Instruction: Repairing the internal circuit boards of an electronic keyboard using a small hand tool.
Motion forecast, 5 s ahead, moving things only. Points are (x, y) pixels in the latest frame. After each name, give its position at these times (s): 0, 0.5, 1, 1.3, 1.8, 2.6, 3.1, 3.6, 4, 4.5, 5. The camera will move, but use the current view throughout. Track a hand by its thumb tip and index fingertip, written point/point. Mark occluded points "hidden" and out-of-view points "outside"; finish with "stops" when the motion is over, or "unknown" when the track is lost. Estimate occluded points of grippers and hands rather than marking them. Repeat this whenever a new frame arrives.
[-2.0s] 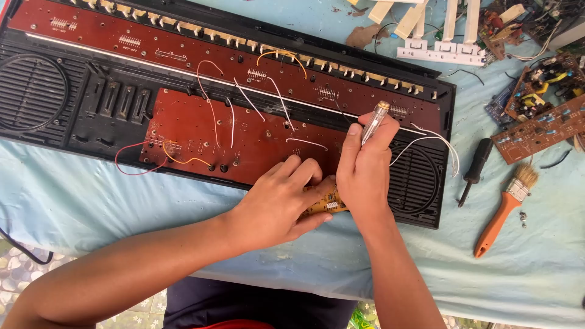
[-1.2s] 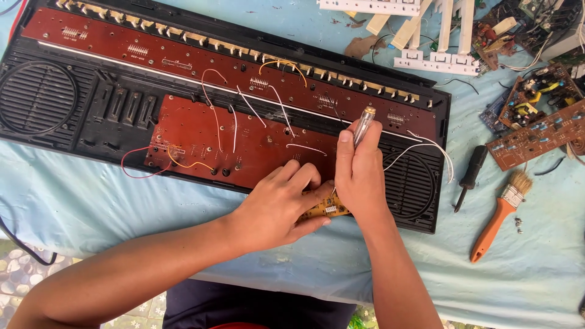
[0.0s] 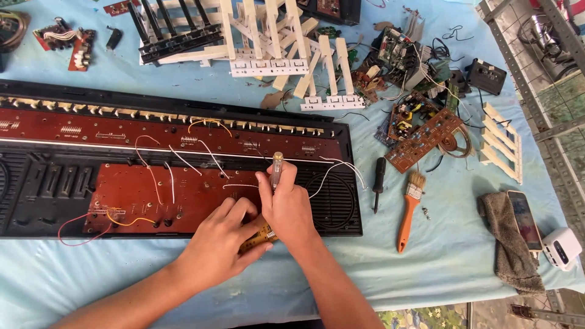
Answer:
clear-handled tester screwdriver: (275, 180) (305, 182) (291, 176) (287, 176) stops
left hand: (269, 245)/(263, 227) (268, 239)/(260, 225) (266, 238)/(265, 209) (267, 240)/(263, 216) (266, 240)/(262, 219) (265, 240)/(262, 221) (268, 240)/(262, 221) (271, 243)/(270, 218) (270, 242)/(268, 218) (270, 241)/(266, 222) (265, 239)/(263, 221)
right hand: (258, 179)/(275, 170) (301, 180)/(313, 155) (297, 161)/(288, 159) (294, 159)/(283, 160) (293, 157)/(282, 160) (290, 158)/(280, 161) (286, 159)/(279, 164) (285, 159)/(286, 167) (284, 159)/(286, 170) (282, 162)/(281, 164) (285, 158)/(278, 162)

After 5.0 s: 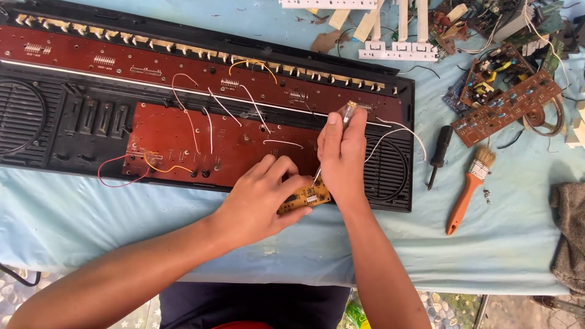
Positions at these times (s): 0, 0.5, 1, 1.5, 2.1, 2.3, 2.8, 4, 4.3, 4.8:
clear-handled tester screwdriver: (336, 138) (334, 136) (330, 135) (328, 135) (339, 134) (340, 135) (329, 132) (334, 134) (335, 136) (357, 163)
left hand: (305, 205)/(305, 185) (307, 205)/(306, 186) (306, 206)/(304, 188) (305, 206)/(308, 188) (308, 205)/(304, 187) (305, 206)/(303, 185) (303, 206)/(302, 185) (309, 212)/(304, 185) stops
right hand: (339, 116)/(329, 120) (343, 117)/(326, 118) (330, 117)/(319, 120) (326, 119)/(318, 122) (331, 120)/(331, 126) (332, 120)/(337, 117) (319, 123)/(319, 124) (322, 121)/(325, 126) (324, 127)/(331, 138) (383, 149)/(373, 147)

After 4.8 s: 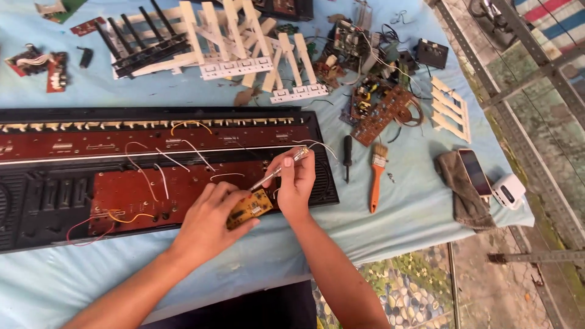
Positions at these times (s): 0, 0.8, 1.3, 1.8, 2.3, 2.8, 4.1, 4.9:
small yellow circuit board: (250, 208) (235, 191) (233, 190) (229, 188) (220, 199) (222, 191) (215, 216) (227, 216)
clear-handled tester screwdriver: (277, 171) (259, 152) (248, 160) (259, 154) (221, 180) (217, 191) (195, 199) (202, 200)
left hand: (254, 222)/(248, 197) (237, 201)/(235, 177) (233, 196)/(238, 177) (233, 196)/(223, 169) (223, 225)/(225, 187) (222, 218)/(222, 178) (230, 231)/(216, 192) (233, 229)/(225, 194)
right hand: (290, 157)/(285, 157) (258, 178)/(257, 170) (242, 183)/(251, 174) (261, 178)/(256, 174) (233, 196)/(234, 179) (226, 203)/(229, 188) (331, 226)/(327, 237) (446, 175)/(473, 178)

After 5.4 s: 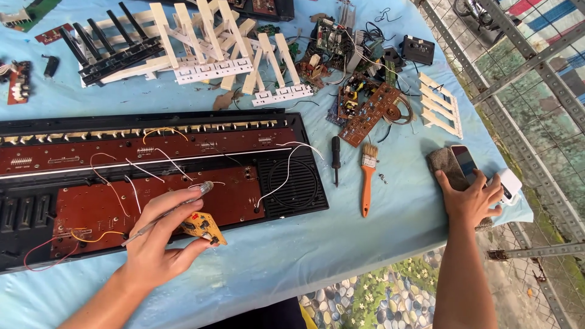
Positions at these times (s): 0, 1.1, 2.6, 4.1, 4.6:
small yellow circuit board: (202, 228) (201, 226) (202, 226) (196, 222) (197, 214)
clear-handled tester screwdriver: (172, 211) (172, 210) (171, 209) (160, 211) (157, 206)
left hand: (209, 241)/(198, 204) (208, 240)/(197, 202) (209, 239)/(196, 201) (212, 235)/(197, 195) (213, 231)/(198, 190)
right hand: (437, 173)/(474, 174) (442, 173)/(472, 182) (454, 176)/(482, 190) unknown

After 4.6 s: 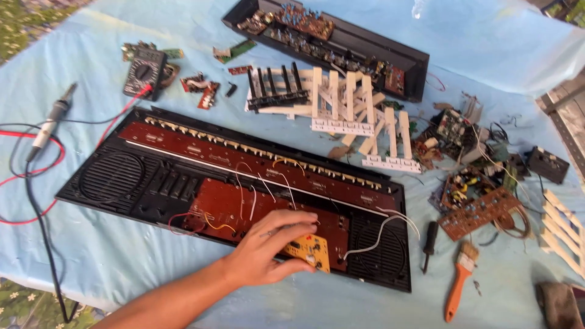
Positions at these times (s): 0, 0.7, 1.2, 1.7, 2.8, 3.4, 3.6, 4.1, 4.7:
small yellow circuit board: (306, 250) (311, 248) (310, 261) (310, 261) (310, 261) (312, 261) (312, 261) (314, 262) (320, 263)
left hand: (313, 271)/(314, 230) (315, 266)/(316, 227) (314, 280)/(315, 241) (315, 280)/(316, 241) (315, 280)/(315, 241) (317, 280)/(318, 242) (316, 280)/(317, 241) (317, 281)/(319, 241) (324, 281)/(326, 242)

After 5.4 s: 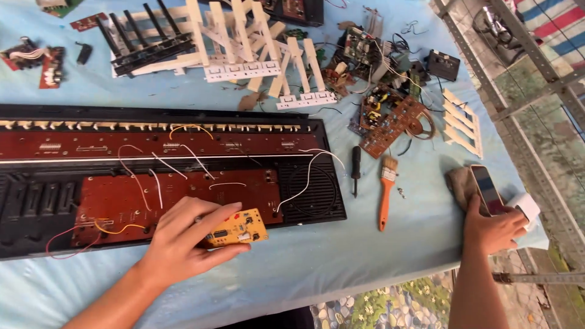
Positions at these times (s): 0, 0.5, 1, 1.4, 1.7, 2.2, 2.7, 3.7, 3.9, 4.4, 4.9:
small yellow circuit board: (237, 228) (237, 229) (237, 230) (235, 230) (234, 229) (234, 229) (234, 230) (234, 229) (234, 228) (231, 213) (222, 227)
left hand: (246, 247)/(235, 206) (248, 247)/(237, 207) (247, 246)/(237, 207) (246, 245)/(233, 207) (245, 244)/(233, 207) (246, 243)/(233, 206) (246, 244)/(233, 206) (247, 245)/(235, 206) (247, 244)/(235, 205) (241, 226)/(232, 192) (241, 225)/(225, 211)
right hand: (477, 198)/(504, 213) (476, 197)/(502, 213) (477, 198)/(499, 213) (476, 198)/(499, 213) (475, 196)/(496, 213) (475, 197)/(485, 208) (475, 197)/(496, 208) (444, 183)/(454, 196) (429, 171)/(441, 172) (260, 235)/(255, 175) (216, 210)/(210, 201)

